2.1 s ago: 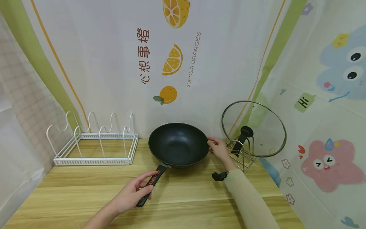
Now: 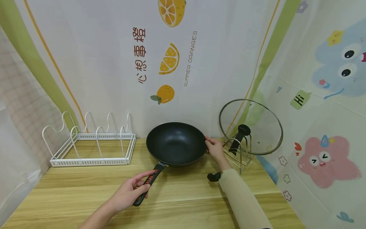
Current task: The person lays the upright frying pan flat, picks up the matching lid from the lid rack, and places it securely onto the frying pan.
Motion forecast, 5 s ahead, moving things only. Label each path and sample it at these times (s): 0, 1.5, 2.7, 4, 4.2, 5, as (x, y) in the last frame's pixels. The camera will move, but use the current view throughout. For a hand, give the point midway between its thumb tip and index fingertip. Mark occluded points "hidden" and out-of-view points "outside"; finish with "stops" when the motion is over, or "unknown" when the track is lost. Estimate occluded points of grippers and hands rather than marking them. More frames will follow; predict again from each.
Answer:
left hand: (150, 178) (144, 176) (139, 174) (134, 171) (133, 171) (130, 168)
right hand: (203, 139) (203, 141) (203, 143) (203, 145) stops

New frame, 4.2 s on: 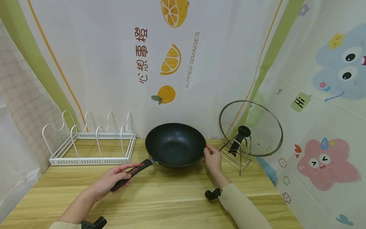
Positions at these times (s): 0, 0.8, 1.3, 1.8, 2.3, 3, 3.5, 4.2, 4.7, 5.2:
left hand: (133, 171) (130, 168) (129, 167) (127, 165) (126, 164) (124, 162) stops
right hand: (203, 146) (203, 148) (202, 149) (202, 150) (202, 151) (201, 152) (200, 152) (202, 152) (204, 148) (213, 141)

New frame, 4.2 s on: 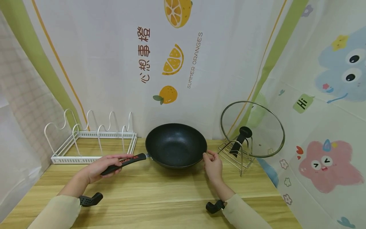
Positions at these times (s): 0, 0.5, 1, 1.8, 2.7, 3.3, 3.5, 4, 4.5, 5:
right hand: (203, 153) (205, 148) (214, 141) (247, 137) (237, 139) (233, 135) (234, 135) (235, 135) (235, 133) (237, 132)

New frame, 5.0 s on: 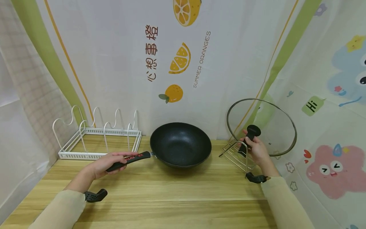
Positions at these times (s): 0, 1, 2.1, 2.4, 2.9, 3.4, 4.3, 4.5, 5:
glass lid with black handle: (261, 127) (270, 119) (276, 104) (272, 103) (260, 105) (248, 112) (229, 119) (224, 121) (213, 126)
right hand: (243, 133) (249, 126) (252, 114) (248, 113) (241, 114) (235, 117) (221, 123) (216, 124) (208, 125)

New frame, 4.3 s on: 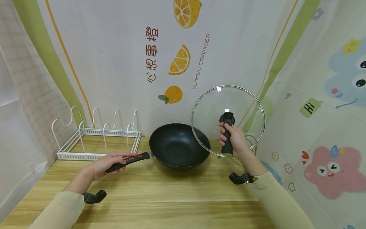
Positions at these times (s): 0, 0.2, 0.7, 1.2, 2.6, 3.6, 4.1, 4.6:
glass lid with black handle: (228, 120) (223, 122) (212, 127) (202, 133) (187, 140) (181, 142) stops
right hand: (220, 124) (216, 125) (207, 126) (200, 128) (184, 131) (177, 133) stops

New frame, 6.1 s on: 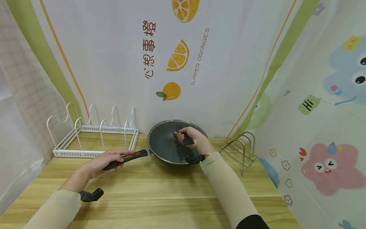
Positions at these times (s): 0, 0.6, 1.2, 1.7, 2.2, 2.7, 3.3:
right hand: (174, 132) (174, 133) (177, 134) (179, 136) (183, 139) (190, 144) (199, 152)

